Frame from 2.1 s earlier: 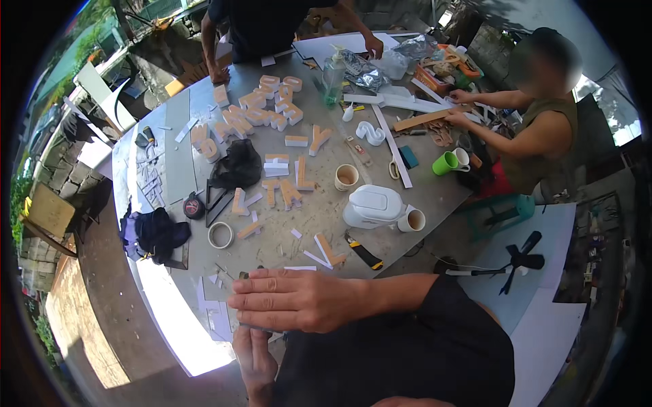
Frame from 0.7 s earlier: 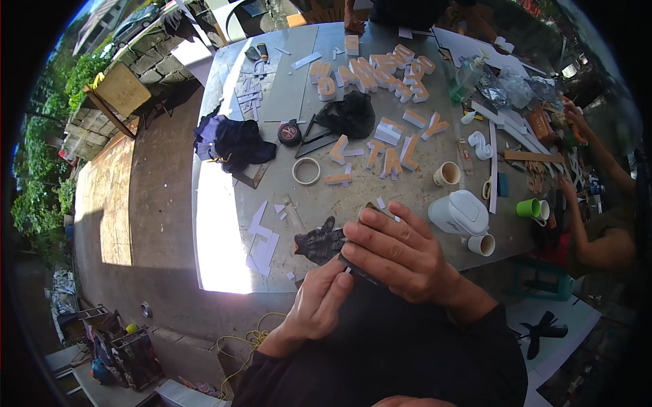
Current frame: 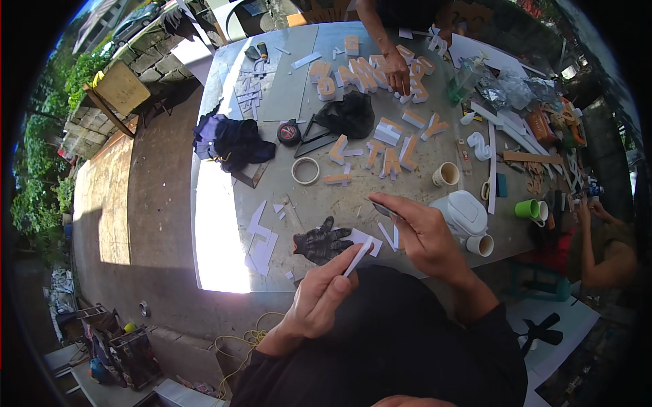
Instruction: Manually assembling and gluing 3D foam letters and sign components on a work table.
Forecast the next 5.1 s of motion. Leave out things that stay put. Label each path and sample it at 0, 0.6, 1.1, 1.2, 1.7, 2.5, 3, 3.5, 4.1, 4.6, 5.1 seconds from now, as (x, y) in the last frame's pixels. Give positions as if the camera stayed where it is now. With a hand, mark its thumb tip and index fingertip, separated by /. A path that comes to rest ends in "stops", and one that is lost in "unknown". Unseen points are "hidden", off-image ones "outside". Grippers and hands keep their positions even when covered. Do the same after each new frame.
folded dark gray sandpaper: (388, 212) (373, 242) (401, 194) (418, 189) (373, 226) (400, 193) (389, 240) (376, 240) (413, 203) (390, 243) (371, 234)
left hand: (345, 278)/(360, 241) (350, 270)/(366, 250) (344, 276)/(367, 241) (326, 265)/(372, 248) (347, 272)/(360, 245) (337, 271)/(367, 246) (351, 265)/(363, 233) (350, 264)/(369, 248) (320, 268)/(377, 251) (344, 268)/(367, 239) (347, 270)/(364, 242)
right hand: (395, 220)/(373, 200) (368, 270)/(346, 252) (407, 204)/(394, 167) (424, 197)/(415, 163) (370, 262)/(349, 248) (404, 203)/(384, 181) (401, 245)/(377, 219) (379, 253)/(354, 238) (418, 210)/(402, 185) (404, 249)/(379, 227) (379, 253)/(352, 239)

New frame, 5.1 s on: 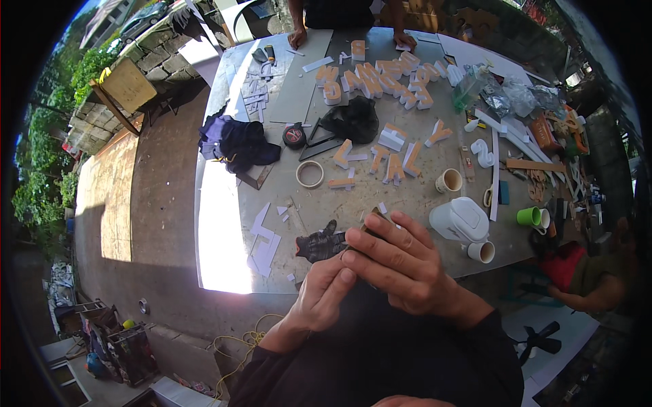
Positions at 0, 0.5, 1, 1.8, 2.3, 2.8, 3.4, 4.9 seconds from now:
small white foam strip: (359, 264) (359, 270) (365, 273) (357, 237) (360, 229) (360, 228) (363, 242) (415, 303)
folded dark gray sandpaper: (374, 237) (406, 232) (403, 220) (431, 218) (407, 228) (410, 207) (432, 203) (473, 260)
left hand: (349, 272)/(367, 245) (346, 256)/(389, 265) (350, 261)/(391, 280) (361, 255)/(349, 221) (358, 247)/(341, 213) (356, 240)/(341, 208) (361, 265)/(361, 221) (397, 287)/(441, 302)
right hand: (381, 255)/(356, 242) (413, 242)/(393, 227) (410, 240)/(384, 222) (438, 225)/(422, 200) (415, 228)/(403, 197) (411, 228)/(394, 186) (425, 222)/(415, 193) (465, 264)/(465, 269)

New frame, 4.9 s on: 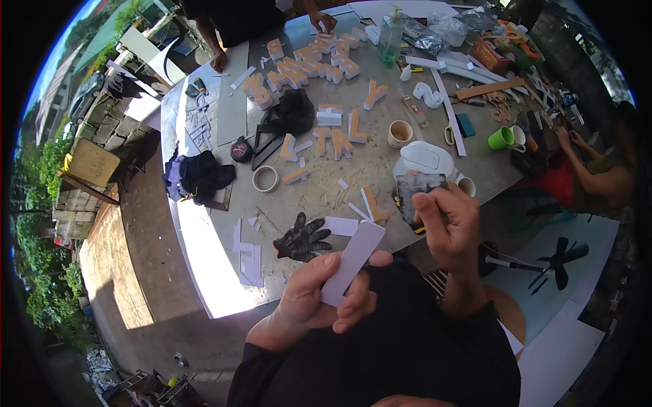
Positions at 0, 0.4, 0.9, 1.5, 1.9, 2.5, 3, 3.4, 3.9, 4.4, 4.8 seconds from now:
small white foam strip: (352, 263) (408, 233) (429, 218) (416, 188) (410, 195) (410, 188) (410, 182) (408, 178) (404, 182) (396, 182) (395, 169)
folded dark gray sandpaper: (419, 197) (439, 184) (462, 166) (450, 148) (433, 166) (422, 168) (423, 159) (417, 160) (413, 165) (407, 158) (394, 141)
left hand: (326, 251)/(385, 253) (384, 225)/(436, 221) (414, 212)/(445, 219) (422, 195)/(412, 181) (414, 205)/(404, 184) (418, 199)/(409, 180) (413, 195)/(402, 172) (411, 189)/(398, 164) (410, 191)/(395, 167) (398, 193)/(387, 173) (396, 180)/(386, 166)
right hand: (410, 205)/(414, 210) (435, 199)/(431, 191) (453, 198)/(449, 168) (443, 167)/(446, 128) (435, 171)/(422, 153) (426, 182)/(412, 168) (425, 169)/(410, 152) (419, 173)/(406, 155) (415, 175)/(401, 163) (411, 170)/(397, 156) (403, 148)/(381, 134)

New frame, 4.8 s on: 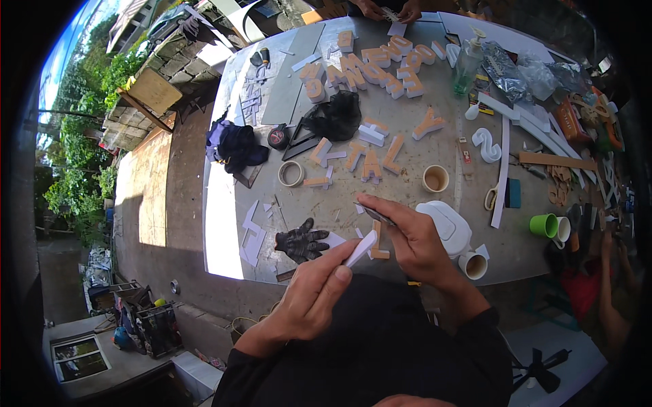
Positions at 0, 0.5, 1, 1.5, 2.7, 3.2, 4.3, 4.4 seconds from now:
small white foam strip: (360, 250) (358, 261) (355, 260) (353, 259) (350, 256) (356, 249) (357, 267) (358, 268)
folded dark gray sandpaper: (378, 217) (382, 242) (370, 241) (371, 242) (432, 212) (413, 244) (367, 272) (381, 247)
left hand: (345, 268)/(358, 240) (351, 282)/(355, 241) (347, 273)/(354, 241) (348, 277)/(351, 244) (358, 278)/(347, 230) (357, 260)/(342, 222) (357, 273)/(362, 231) (357, 276)/(365, 236)
right hand: (387, 227)/(365, 205) (385, 250)/(365, 233) (374, 258)/(355, 240) (373, 256)/(354, 238) (432, 217)/(419, 187) (411, 255)/(401, 229) (369, 284)/(352, 275) (371, 267)/(359, 250)

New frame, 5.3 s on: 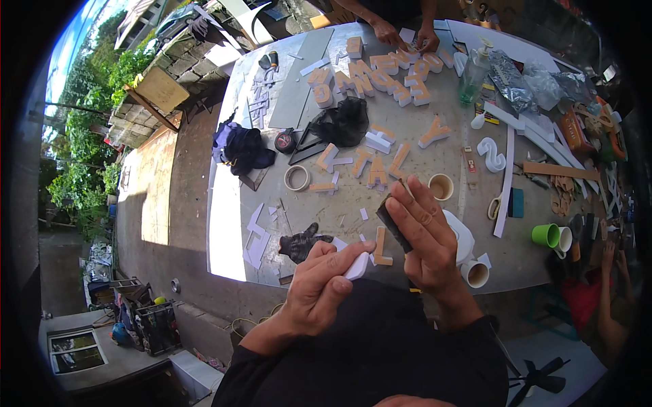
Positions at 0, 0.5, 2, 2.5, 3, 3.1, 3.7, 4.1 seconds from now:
small white foam strip: (357, 267) (349, 282) (363, 271) (363, 251) (364, 259) (361, 253) (354, 249) (350, 245)
folded dark gray sandpaper: (397, 222) (428, 228) (409, 265) (390, 248) (378, 252) (388, 259) (376, 256) (371, 255)
left hand: (351, 281)/(363, 241) (330, 270)/(380, 254) (362, 268)/(360, 260) (353, 247)/(355, 239) (355, 252)/(357, 247) (351, 248)/(354, 243) (347, 246)/(347, 239) (344, 244)/(344, 235)
right hand: (411, 227)/(389, 197) (434, 235)/(429, 198) (415, 281)/(400, 246) (392, 259)/(382, 231) (378, 265)/(372, 245) (378, 263)/(372, 243) (377, 258)/(367, 237) (374, 253)/(360, 232)

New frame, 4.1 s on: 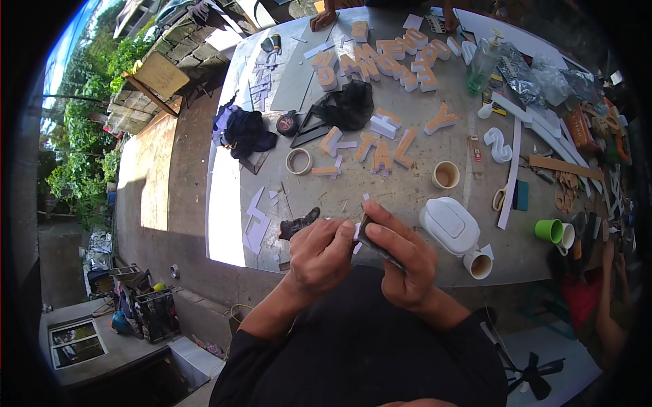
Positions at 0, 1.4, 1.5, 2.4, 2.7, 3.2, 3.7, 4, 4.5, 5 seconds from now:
small white foam strip: (357, 231) (352, 235) (359, 233) (361, 231) (355, 232) (347, 231) (345, 235) (329, 247) (312, 247) (323, 249)
folded dark gray sandpaper: (379, 242) (374, 235) (373, 227) (371, 228) (372, 232) (360, 228) (354, 219) (414, 216) (371, 296) (406, 239)
left hand: (350, 230)/(351, 220) (346, 234)/(348, 224) (346, 234)/(350, 226) (350, 232)/(352, 223) (347, 232)/(347, 225) (341, 231)/(342, 220) (339, 235)/(335, 228) (324, 239)/(310, 236) (300, 241)/(311, 244) (322, 256)/(322, 251)
right hand: (382, 240)/(370, 218) (381, 239)/(370, 211) (379, 238)/(368, 209) (384, 241)/(369, 206) (382, 235)/(369, 202) (380, 246)/(355, 212) (370, 230)/(359, 195) (421, 221)/(418, 186) (362, 291)/(366, 283) (416, 243)/(403, 223)

